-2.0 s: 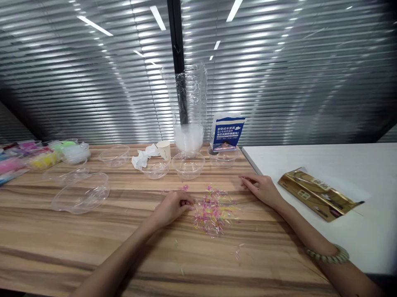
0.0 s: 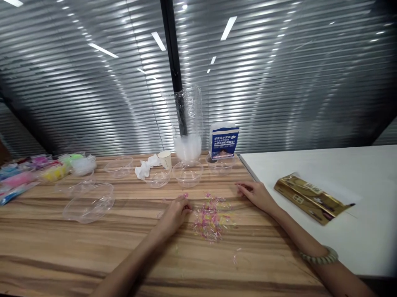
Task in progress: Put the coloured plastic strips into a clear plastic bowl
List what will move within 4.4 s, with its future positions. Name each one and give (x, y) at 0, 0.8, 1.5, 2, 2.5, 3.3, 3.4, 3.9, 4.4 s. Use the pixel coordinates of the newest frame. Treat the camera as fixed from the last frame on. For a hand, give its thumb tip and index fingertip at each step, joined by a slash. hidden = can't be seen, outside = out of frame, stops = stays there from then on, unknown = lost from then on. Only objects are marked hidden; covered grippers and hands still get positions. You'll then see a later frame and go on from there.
left hand: (188, 210)/(191, 213) (179, 187)/(176, 191) (146, 181)/(144, 178) (123, 208)/(120, 215) (138, 218)/(130, 221) (173, 206)/(179, 211) (168, 201)/(177, 203) (165, 183)/(166, 178) (161, 175)/(160, 175)

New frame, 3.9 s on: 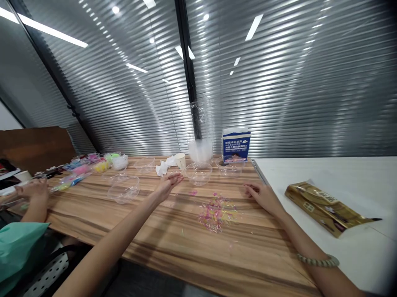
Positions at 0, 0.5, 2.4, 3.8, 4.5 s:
clear plastic bowl: (174, 175) (174, 175) (184, 220) (193, 186) (193, 186)
left hand: (178, 179)/(179, 174) (175, 172)/(175, 171) (170, 218)/(166, 219) (186, 196)/(184, 195) (187, 197)/(185, 195)
right hand: (247, 186)/(243, 187) (246, 185)/(242, 187) (205, 219)/(203, 226) (210, 217)/(205, 218) (208, 216)/(204, 219)

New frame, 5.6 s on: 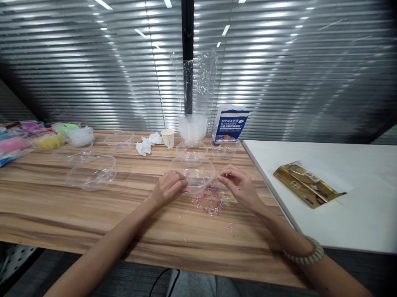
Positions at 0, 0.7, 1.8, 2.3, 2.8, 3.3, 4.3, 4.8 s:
right hand: (217, 178)/(216, 181) (210, 190)/(207, 190) (205, 210)/(204, 216) (204, 209)/(203, 215) stops

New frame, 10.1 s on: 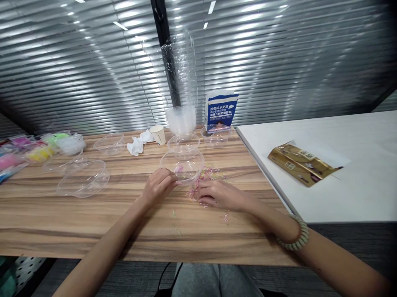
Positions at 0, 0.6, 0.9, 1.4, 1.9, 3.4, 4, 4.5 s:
left hand: (179, 181)/(176, 182) (179, 181)/(177, 183) (179, 181)/(176, 183) (179, 181)/(177, 183) (179, 181)/(177, 182) (178, 181)/(177, 182) (179, 190)/(185, 192) (178, 188)/(184, 190)
right hand: (198, 199)/(194, 203) (199, 198)/(193, 203) (199, 198)/(193, 201) (199, 196)/(192, 199) (199, 195)/(192, 197) (201, 188)/(194, 191) (205, 174)/(209, 189) (204, 173)/(210, 188)

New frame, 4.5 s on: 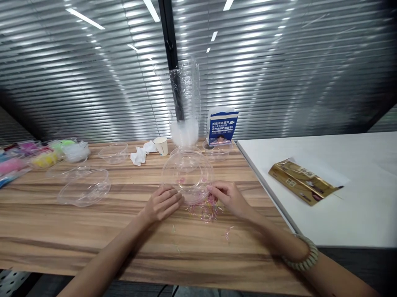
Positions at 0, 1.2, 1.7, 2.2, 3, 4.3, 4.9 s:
clear plastic bowl: (187, 176) (206, 162) (213, 157) (212, 159) (215, 160) (208, 160) (223, 159)
left hand: (180, 201)/(186, 203) (168, 178)/(170, 177) (178, 186)/(180, 184) (181, 187)/(185, 186) (184, 195)/(188, 196) (184, 193)/(190, 193) (179, 189)/(185, 182)
right hand: (207, 187)/(212, 202) (217, 177)/(219, 190) (223, 175)/(222, 187) (222, 176)/(221, 188) (223, 176)/(223, 188) (219, 178)/(224, 194) (235, 181)/(234, 194)

